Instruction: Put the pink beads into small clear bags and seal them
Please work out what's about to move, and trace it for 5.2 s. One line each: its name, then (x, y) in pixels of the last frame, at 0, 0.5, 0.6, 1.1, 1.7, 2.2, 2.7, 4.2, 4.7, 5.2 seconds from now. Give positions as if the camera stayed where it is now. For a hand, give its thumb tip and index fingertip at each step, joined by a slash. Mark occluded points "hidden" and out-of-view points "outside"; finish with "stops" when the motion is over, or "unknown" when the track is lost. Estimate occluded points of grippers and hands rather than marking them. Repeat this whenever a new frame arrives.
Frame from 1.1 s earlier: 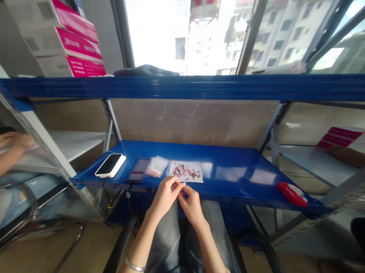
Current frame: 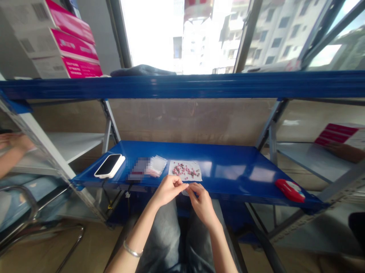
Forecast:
small clear zip bag: (186, 190) (186, 187) (186, 186) (186, 186) (183, 186) (180, 180) (177, 188) (178, 180) stops
left hand: (187, 184)/(181, 191) (183, 183)/(178, 189) (185, 183)/(179, 190) (186, 187)/(182, 194) (183, 190)/(189, 178) (184, 183)/(182, 171) (184, 180)/(181, 172) (183, 173)/(183, 167) stops
right hand: (187, 186)/(185, 195) (191, 186)/(188, 184) (189, 188)/(185, 190) (188, 191)/(182, 190) (186, 188)/(184, 182) (186, 175)/(184, 174) (188, 177)/(187, 177) (186, 161)/(187, 162) (189, 164)/(191, 165) (193, 176)/(194, 178)

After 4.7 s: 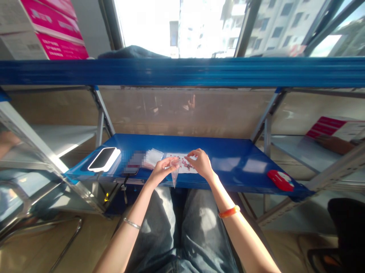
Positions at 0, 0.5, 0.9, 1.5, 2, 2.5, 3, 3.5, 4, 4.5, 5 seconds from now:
right hand: (186, 156)/(188, 158) (189, 169)/(191, 170) (186, 151)/(185, 152) (183, 160)/(184, 160) (182, 164)/(182, 165) (181, 158)/(181, 158) (176, 158)/(176, 158) (182, 160)/(182, 161) (178, 163)/(179, 164) (175, 157)/(176, 157) (188, 167)/(186, 165)

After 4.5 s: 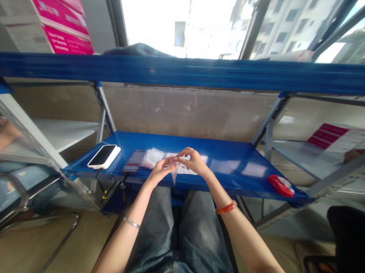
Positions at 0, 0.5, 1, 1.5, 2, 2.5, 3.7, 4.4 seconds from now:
small clear zip bag: (174, 171) (173, 172) (174, 172) (176, 173) (175, 173) (179, 170) (181, 169) (187, 168)
left hand: (178, 165)/(178, 157) (177, 165)/(176, 158) (178, 167)/(178, 158) (180, 167)/(179, 159) (180, 165)/(177, 160) (176, 161)/(175, 161) (181, 161)/(181, 162) (186, 158)/(188, 160)
right hand: (176, 157)/(177, 157) (188, 168)/(186, 166) (185, 168)/(186, 166) (177, 162)/(177, 159) (179, 171)/(178, 154) (182, 163)/(182, 158) (181, 161)/(181, 162) (189, 158)/(188, 161)

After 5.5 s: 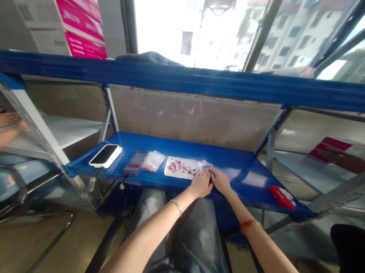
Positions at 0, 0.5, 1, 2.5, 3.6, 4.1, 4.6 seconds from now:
small clear zip bag: hidden hidden (152, 160) (179, 172) (184, 184) stops
left hand: (213, 183)/(211, 172) (201, 170)/(202, 162) (149, 165)/(146, 158) (180, 168)/(181, 173) (187, 186)/(183, 194) (192, 189)/(189, 195) (190, 182)/(188, 193)
right hand: (211, 172)/(208, 169) (211, 164)/(210, 159) (212, 163)/(212, 160) (180, 174)/(177, 178) (184, 180)/(183, 188) (185, 182)/(187, 190) (188, 180)/(187, 187)

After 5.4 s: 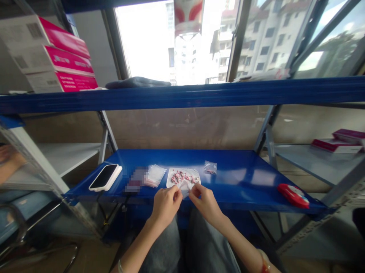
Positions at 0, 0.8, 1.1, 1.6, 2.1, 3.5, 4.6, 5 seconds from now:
small clear zip bag: (185, 190) (185, 194) (186, 196) (185, 198) (176, 190) (174, 193) (171, 192) (169, 192)
left hand: (179, 191)/(179, 199) (192, 201)/(190, 188) (193, 206)/(192, 185) (189, 211)/(189, 185) (184, 198)/(180, 183) (179, 189)/(177, 179) (175, 190)/(175, 178) (173, 188)/(173, 176)
right hand: (191, 193)/(194, 197) (189, 199)/(185, 186) (188, 201)/(183, 190) (186, 202)/(182, 193) (194, 181)/(192, 179) (178, 174)/(177, 172) (177, 170)/(177, 171) (183, 168)/(182, 168)

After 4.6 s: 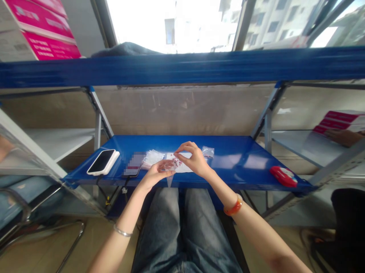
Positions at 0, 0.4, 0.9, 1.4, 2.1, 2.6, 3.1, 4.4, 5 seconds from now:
right hand: (175, 153)/(175, 154) (181, 151)/(180, 152) (185, 161)/(188, 162) (178, 151)/(179, 151) (187, 157)/(187, 157) (189, 159)/(189, 160) (181, 150)/(182, 151) (175, 154)/(174, 154) (192, 164)/(192, 164)

